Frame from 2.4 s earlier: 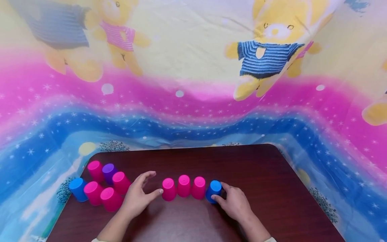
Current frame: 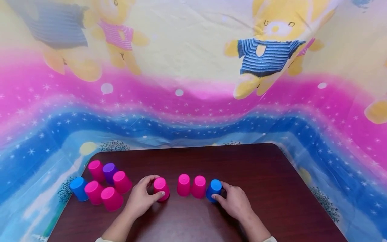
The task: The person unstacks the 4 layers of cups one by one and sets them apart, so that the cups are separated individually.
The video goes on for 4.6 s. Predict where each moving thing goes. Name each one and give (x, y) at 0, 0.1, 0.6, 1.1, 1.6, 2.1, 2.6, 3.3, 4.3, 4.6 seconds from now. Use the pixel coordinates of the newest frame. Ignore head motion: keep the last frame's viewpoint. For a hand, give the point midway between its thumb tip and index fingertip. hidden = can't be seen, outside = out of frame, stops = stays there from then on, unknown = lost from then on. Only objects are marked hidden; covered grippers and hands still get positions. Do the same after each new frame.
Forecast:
pink plastic cup: (161, 190) (160, 190) (150, 195) (137, 203) (127, 208) (118, 212) (100, 215) (79, 211) stops
left hand: (163, 185) (161, 185) (151, 190) (137, 199) (127, 204) (118, 208) (100, 209) (77, 206) (77, 203) (76, 200)

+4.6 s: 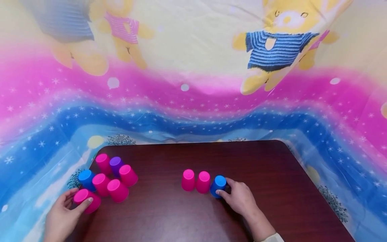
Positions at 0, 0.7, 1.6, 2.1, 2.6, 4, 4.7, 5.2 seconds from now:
pink plastic cup: (188, 180) (188, 180) (188, 180) (188, 180) (188, 180) (188, 180) (185, 180) (180, 181)
left hand: (84, 192) (95, 181) (141, 184) (152, 182) (163, 181) (192, 177) (189, 177) (182, 178)

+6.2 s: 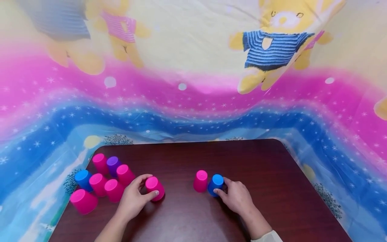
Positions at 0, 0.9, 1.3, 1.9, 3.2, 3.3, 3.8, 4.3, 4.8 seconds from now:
pink plastic cup: (155, 188) (129, 200) (117, 204) (99, 211) (74, 216) stops
left hand: (156, 184) (130, 194) (118, 198) (100, 204) (73, 210) (72, 210) (69, 208) (67, 203) (74, 192)

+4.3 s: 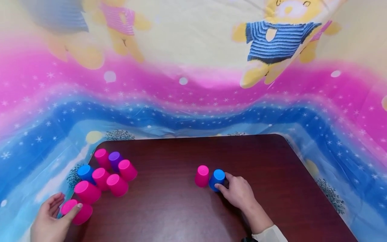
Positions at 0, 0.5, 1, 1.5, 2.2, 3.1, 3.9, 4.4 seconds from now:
left hand: (70, 198) (77, 187) (106, 177) (147, 174) (179, 176) (191, 173) (205, 172) (206, 173)

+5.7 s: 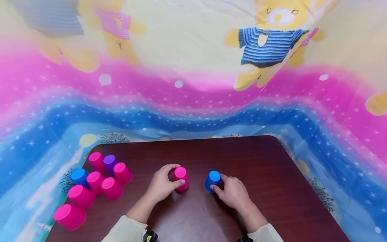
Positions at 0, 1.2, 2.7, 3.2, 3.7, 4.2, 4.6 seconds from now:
pink plastic cup: (181, 179) (131, 197) (91, 216) stops
blue plastic cup: (213, 182) (213, 182) (213, 182) (213, 182) (211, 181) (197, 180) (181, 183)
left hand: (184, 174) (130, 192) (90, 211) (89, 212) (89, 213) (87, 215) (82, 217)
right hand: (217, 182) (217, 184) (216, 184) (216, 184) (215, 183) (201, 183) (185, 183)

